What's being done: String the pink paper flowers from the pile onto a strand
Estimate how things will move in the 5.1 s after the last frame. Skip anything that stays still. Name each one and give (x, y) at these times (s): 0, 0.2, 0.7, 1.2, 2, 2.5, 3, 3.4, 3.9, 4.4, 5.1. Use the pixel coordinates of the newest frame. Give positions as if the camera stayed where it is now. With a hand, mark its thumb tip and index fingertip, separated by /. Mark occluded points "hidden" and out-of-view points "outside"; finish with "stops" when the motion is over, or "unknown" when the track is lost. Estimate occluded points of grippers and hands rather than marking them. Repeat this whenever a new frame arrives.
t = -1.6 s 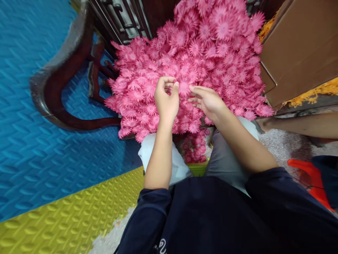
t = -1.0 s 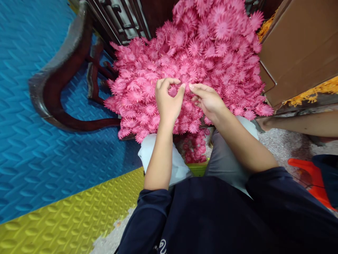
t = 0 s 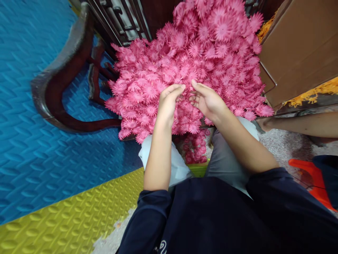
left hand: (184, 86)/(185, 88) (183, 86)/(186, 88) (180, 80)/(180, 92) (159, 79)/(156, 76) (186, 86)/(187, 89) (190, 88)/(190, 88) (188, 86)/(189, 88) (186, 87)/(188, 88) (182, 86)/(184, 88) (151, 75)/(156, 80) (189, 87)/(179, 80)
right hand: (191, 77)/(189, 86) (191, 77)/(189, 86) (195, 84)/(193, 88) (199, 82)/(197, 83) (189, 85)/(187, 87) (191, 84)/(188, 86) (191, 82)/(188, 86) (192, 79)/(188, 85) (190, 83)/(188, 87) (198, 80)/(194, 85) (192, 83)/(189, 86)

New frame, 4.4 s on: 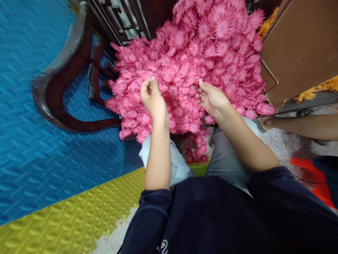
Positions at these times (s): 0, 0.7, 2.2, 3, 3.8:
small stack of pink paper flowers: (194, 86) (190, 85) (191, 84) (191, 87) (188, 88)
left hand: (151, 74)/(155, 79) (189, 86)/(179, 79) (166, 77)/(169, 85) (189, 88)/(189, 91) (183, 86)/(186, 89)
right hand: (198, 78)/(195, 83) (192, 82)/(189, 85) (195, 80)/(194, 85) (190, 83)/(189, 86) (191, 84)/(191, 86)

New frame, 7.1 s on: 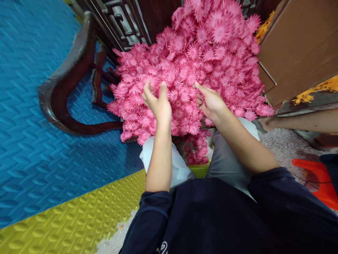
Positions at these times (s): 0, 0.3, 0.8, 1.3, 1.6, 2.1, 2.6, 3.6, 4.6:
small stack of pink paper flowers: (192, 83) (189, 87) (194, 95) (192, 91) (196, 97) (186, 92) stops
left hand: (163, 82)/(153, 80) (183, 86)/(183, 87) (196, 93)/(191, 92) (192, 86)/(189, 94) (196, 96)/(191, 96) (183, 87)/(182, 86) (183, 83)/(182, 84) (179, 85)/(173, 82) (184, 85)/(178, 80)
right hand: (194, 79)/(191, 87) (192, 80)/(190, 88) (190, 82)/(190, 89) (189, 81)/(190, 88) (190, 80)/(191, 88) (181, 92)/(189, 95) (183, 88)/(192, 94) (185, 91)/(187, 93) (182, 89)/(186, 97)

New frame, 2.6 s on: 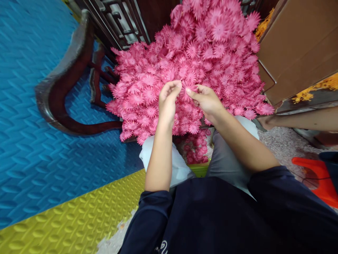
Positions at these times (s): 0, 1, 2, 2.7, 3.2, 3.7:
small stack of pink paper flowers: (186, 89) (183, 90) (184, 90) (189, 83) (191, 84) (196, 85)
left hand: (182, 82)/(181, 83) (178, 84)/(172, 81) (183, 84)/(177, 79) (188, 83)/(183, 91) (183, 82)/(179, 93) (184, 88)/(177, 82)
right hand: (182, 87)/(191, 93) (184, 90)/(187, 92) (181, 88)/(185, 96) (186, 79)/(192, 96) (188, 81)/(191, 89) (191, 78)/(192, 88)

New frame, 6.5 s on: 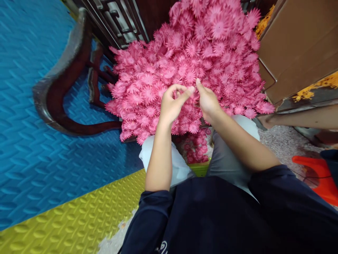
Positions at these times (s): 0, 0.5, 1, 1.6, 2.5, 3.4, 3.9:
small stack of pink paper flowers: (195, 90) (185, 92) (185, 92) (193, 88) (197, 85) (186, 87) (180, 92)
left hand: (194, 87)/(188, 93) (181, 90)/(181, 94) (185, 85)/(182, 91) (191, 87)/(189, 91) (199, 85)/(186, 99) unknown
right hand: (192, 77)/(186, 91) (182, 85)/(186, 93) (179, 91)/(184, 93) (191, 80)/(197, 86) (199, 82)/(201, 78) (184, 88)/(190, 90) (179, 91)/(180, 94)

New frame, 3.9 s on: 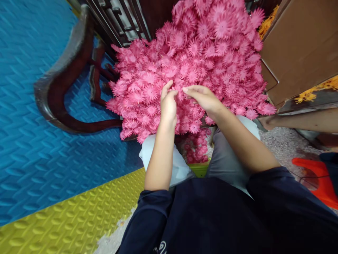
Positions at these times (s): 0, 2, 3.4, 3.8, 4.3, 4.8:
small stack of pink paper flowers: (182, 91) (204, 82) (178, 87) (179, 87) (178, 82) (185, 80)
left hand: (176, 87)/(175, 81) (182, 87)/(185, 87) (176, 79)/(172, 84) (178, 77)/(175, 85) (173, 74)/(176, 78) (182, 77)/(184, 87)
right hand: (181, 90)/(182, 93) (207, 82)/(212, 82) (178, 83)/(185, 93) (175, 82)/(185, 92) (181, 78)/(189, 91) (186, 68)/(193, 88)

